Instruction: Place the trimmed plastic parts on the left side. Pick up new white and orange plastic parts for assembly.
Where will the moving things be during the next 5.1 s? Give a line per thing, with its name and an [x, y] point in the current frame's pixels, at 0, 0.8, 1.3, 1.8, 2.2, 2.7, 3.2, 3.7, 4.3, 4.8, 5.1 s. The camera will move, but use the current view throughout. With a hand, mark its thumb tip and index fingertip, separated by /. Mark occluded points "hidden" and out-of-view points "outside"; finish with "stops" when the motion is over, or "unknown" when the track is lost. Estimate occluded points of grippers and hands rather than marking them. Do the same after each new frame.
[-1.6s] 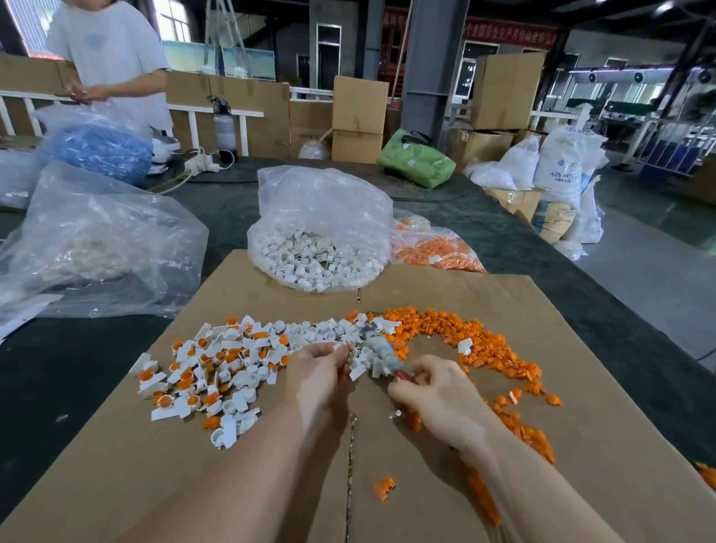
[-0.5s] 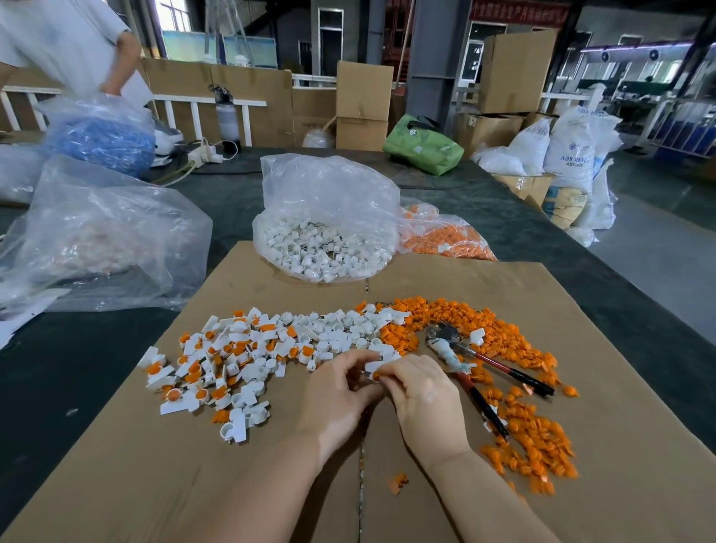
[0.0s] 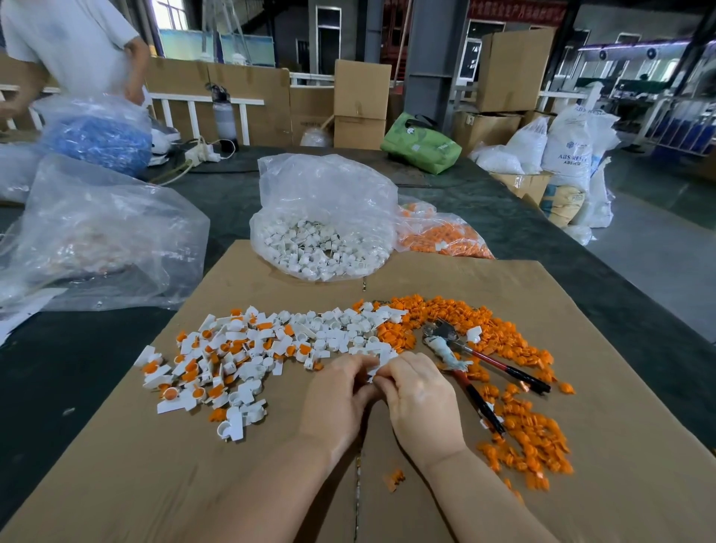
small orange plastic insert: hidden hidden hidden hidden hidden [400, 363] [384, 363] [382, 368] stops
left hand: [381, 375]/[381, 351] [372, 369]/[376, 354] [330, 358]/[308, 324] [375, 362]/[374, 348] [377, 365]/[386, 345] [382, 364]/[384, 346] [372, 357]/[369, 362] [379, 366]/[372, 359] [364, 354]/[370, 347] [370, 359]/[374, 356] [376, 359]/[372, 355]
right hand: [380, 383]/[384, 383] [400, 370]/[390, 362] [413, 368]/[410, 354] [402, 385]/[406, 375] [396, 366]/[400, 360] [400, 370]/[396, 356] [386, 367]/[392, 371] [385, 374]/[395, 383] [379, 377]/[381, 355] [379, 373]/[377, 358] [381, 371]/[379, 353]

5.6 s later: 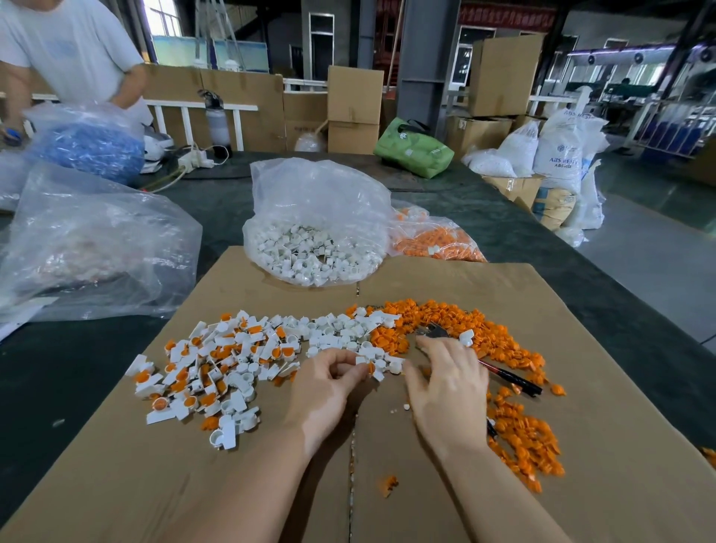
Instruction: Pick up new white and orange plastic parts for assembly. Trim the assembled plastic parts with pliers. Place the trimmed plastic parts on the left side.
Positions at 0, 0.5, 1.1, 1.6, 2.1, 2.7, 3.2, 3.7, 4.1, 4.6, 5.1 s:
pliers with red and black handles: [481, 364] [450, 361] [386, 371] [386, 364] [434, 367] [452, 370] stops
small white plastic part: [364, 363] [358, 351] [337, 329] [342, 335] [348, 353] [368, 372] [366, 376] [365, 381] [365, 375] [351, 371] hidden
small orange plastic insert: [370, 368] [366, 355] hidden hidden [352, 360] [368, 380] [366, 382] [365, 381] [364, 381] [353, 371] hidden
left hand: [367, 360]/[363, 358] [365, 348]/[359, 348] [338, 333]/[339, 338] [344, 336]/[346, 344] [346, 346]/[348, 344] [363, 361]/[373, 354] [374, 384]/[373, 355] [379, 388]/[375, 359] [371, 386]/[376, 356] [358, 376]/[362, 365] [334, 367]/[320, 329]
right hand: [405, 357]/[417, 335] [446, 359]/[466, 348] [383, 371]/[384, 395] [371, 356]/[388, 381] [417, 365]/[449, 351] [377, 384]/[374, 379] [381, 385]/[376, 373] [373, 389]/[378, 390] [389, 376]/[383, 370] [400, 377]/[393, 370] [402, 392]/[409, 382]

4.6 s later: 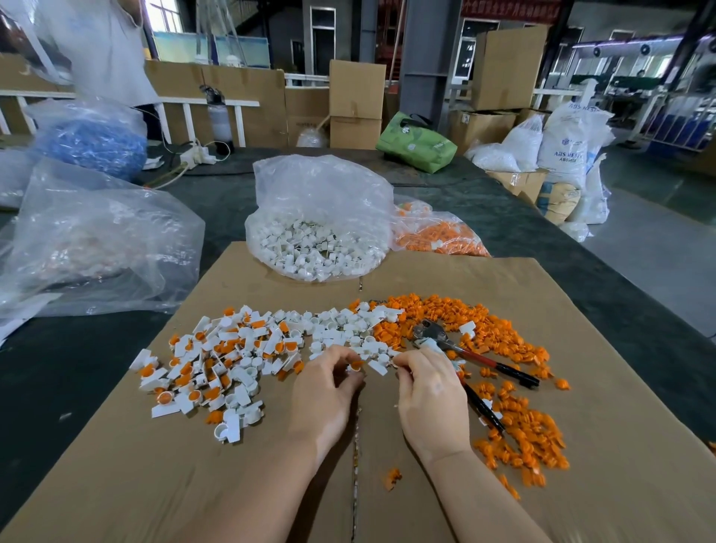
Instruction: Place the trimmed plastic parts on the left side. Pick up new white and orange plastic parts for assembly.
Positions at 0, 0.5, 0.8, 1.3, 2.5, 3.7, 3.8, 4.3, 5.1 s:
left hand: [361, 370]/[365, 360] [337, 362]/[323, 324] [383, 370]/[401, 341] [377, 368]/[386, 350] [374, 363]/[375, 368] [369, 363]/[381, 352] [372, 363]/[380, 353] [371, 363]/[378, 353] [374, 371]/[376, 355]
right hand: [403, 372]/[396, 365] [406, 387]/[412, 377] [394, 376]/[396, 372] [397, 369]/[399, 360] [390, 365]/[400, 376] [384, 371]/[377, 360] [384, 371]/[381, 365] [382, 376]/[383, 378] [380, 374]/[373, 359]

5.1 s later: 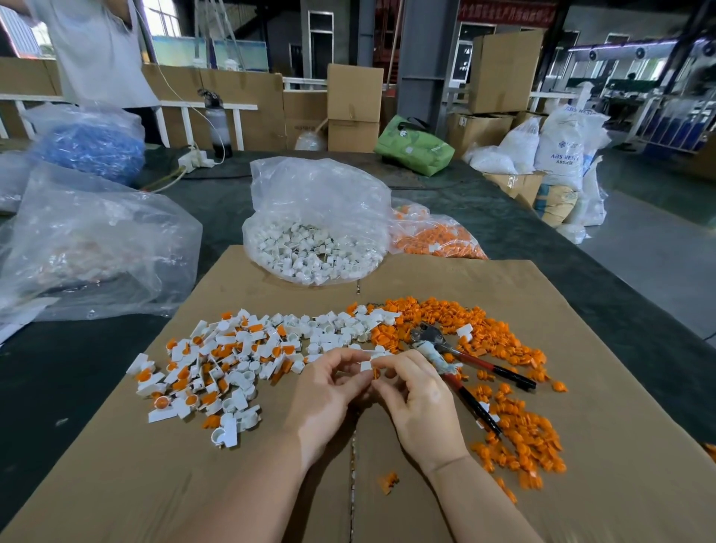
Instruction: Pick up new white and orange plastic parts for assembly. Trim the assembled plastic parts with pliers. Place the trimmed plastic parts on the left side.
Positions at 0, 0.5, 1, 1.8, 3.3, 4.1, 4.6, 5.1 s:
pliers with red and black handles: [452, 367] [452, 367] [441, 360] [403, 349] [424, 354] [446, 358] stops
small white plastic part: [368, 366] [368, 366] [367, 363] [353, 332] [352, 350] [366, 369] stops
small orange plastic insert: [375, 374] [375, 373] [373, 369] [364, 335] hidden [367, 376] stops
left hand: [372, 374]/[373, 358] [371, 372]/[372, 356] [369, 369]/[368, 355] [362, 338]/[354, 329] [352, 354]/[348, 341] [358, 359]/[359, 341] [376, 379]/[375, 351] [377, 377]/[374, 353]
right hand: [377, 377]/[370, 363] [376, 379]/[371, 363] [429, 359]/[441, 334] [400, 349]/[414, 376] [406, 348]/[429, 352] [387, 383]/[377, 366] [383, 377]/[377, 371] [377, 383]/[375, 376]

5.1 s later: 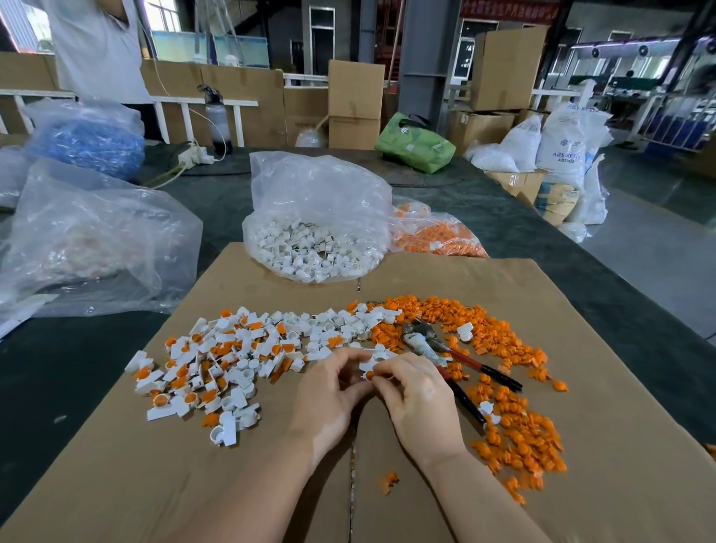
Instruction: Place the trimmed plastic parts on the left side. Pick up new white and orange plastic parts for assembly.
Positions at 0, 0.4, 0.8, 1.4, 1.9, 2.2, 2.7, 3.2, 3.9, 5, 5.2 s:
small white plastic part: hidden hidden hidden hidden hidden [368, 391] [377, 387] [372, 364] [369, 362] [370, 368] [371, 368]
small orange plastic insert: hidden hidden hidden hidden hidden hidden [395, 363] [383, 367] [376, 369] stops
left hand: [377, 376]/[375, 352] [380, 378]/[377, 350] [338, 359]/[346, 341] [333, 364]/[347, 322] [359, 369]/[365, 363] [347, 351]/[355, 343] [382, 380]/[384, 380] [372, 361]/[376, 364] [368, 362]/[373, 361] [366, 365]/[375, 352] [366, 365]/[375, 353]
right hand: [377, 382]/[375, 375] [380, 385]/[380, 385] [416, 379]/[410, 360] [409, 382]/[410, 367] [407, 397]/[403, 372] [399, 379]/[399, 366] [406, 380]/[395, 354] [385, 376]/[394, 387] [372, 377]/[380, 382] [383, 379]/[380, 355] [378, 380]/[371, 352]

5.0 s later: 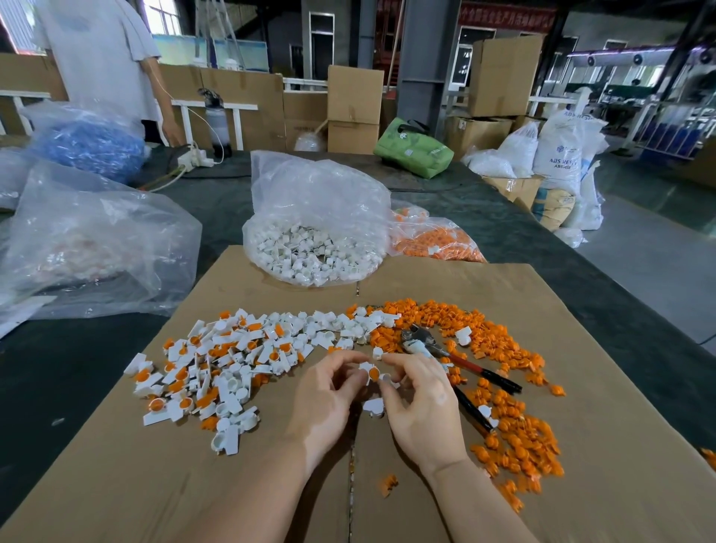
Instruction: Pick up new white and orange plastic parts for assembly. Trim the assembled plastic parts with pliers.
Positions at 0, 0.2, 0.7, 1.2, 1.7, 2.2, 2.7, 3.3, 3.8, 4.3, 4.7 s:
pliers with red and black handles: [445, 366] [445, 366] [445, 366] [445, 366] [431, 354] [433, 359] [391, 369] [397, 371] [416, 364] [437, 364] [444, 367]
small white plastic part: [369, 372] [370, 371] [366, 368] [367, 367] [365, 364] [355, 349] [340, 335] [345, 336] [340, 347] [351, 359] [367, 372]
small orange plastic insert: [374, 374] [374, 375] [375, 374] [376, 374] [372, 369] [364, 351] hidden hidden hidden [353, 368] [369, 379]
left hand: [366, 368]/[374, 356] [366, 368]/[374, 356] [371, 371]/[374, 358] [372, 371]/[374, 358] [371, 366]/[369, 355] [363, 351]/[357, 341] [346, 338]/[342, 330] [351, 342]/[346, 333] [345, 348]/[341, 337] [348, 350]/[354, 347] [361, 372]/[376, 357]
right hand: [382, 382]/[379, 358] [378, 384]/[370, 355] [378, 382]/[370, 358] [377, 380]/[371, 357] [420, 356]/[433, 332] [430, 362]/[455, 352] [394, 385]/[399, 395] [405, 394]/[397, 396] [406, 385]/[414, 369] [420, 364]/[454, 333] [377, 380]/[375, 380]

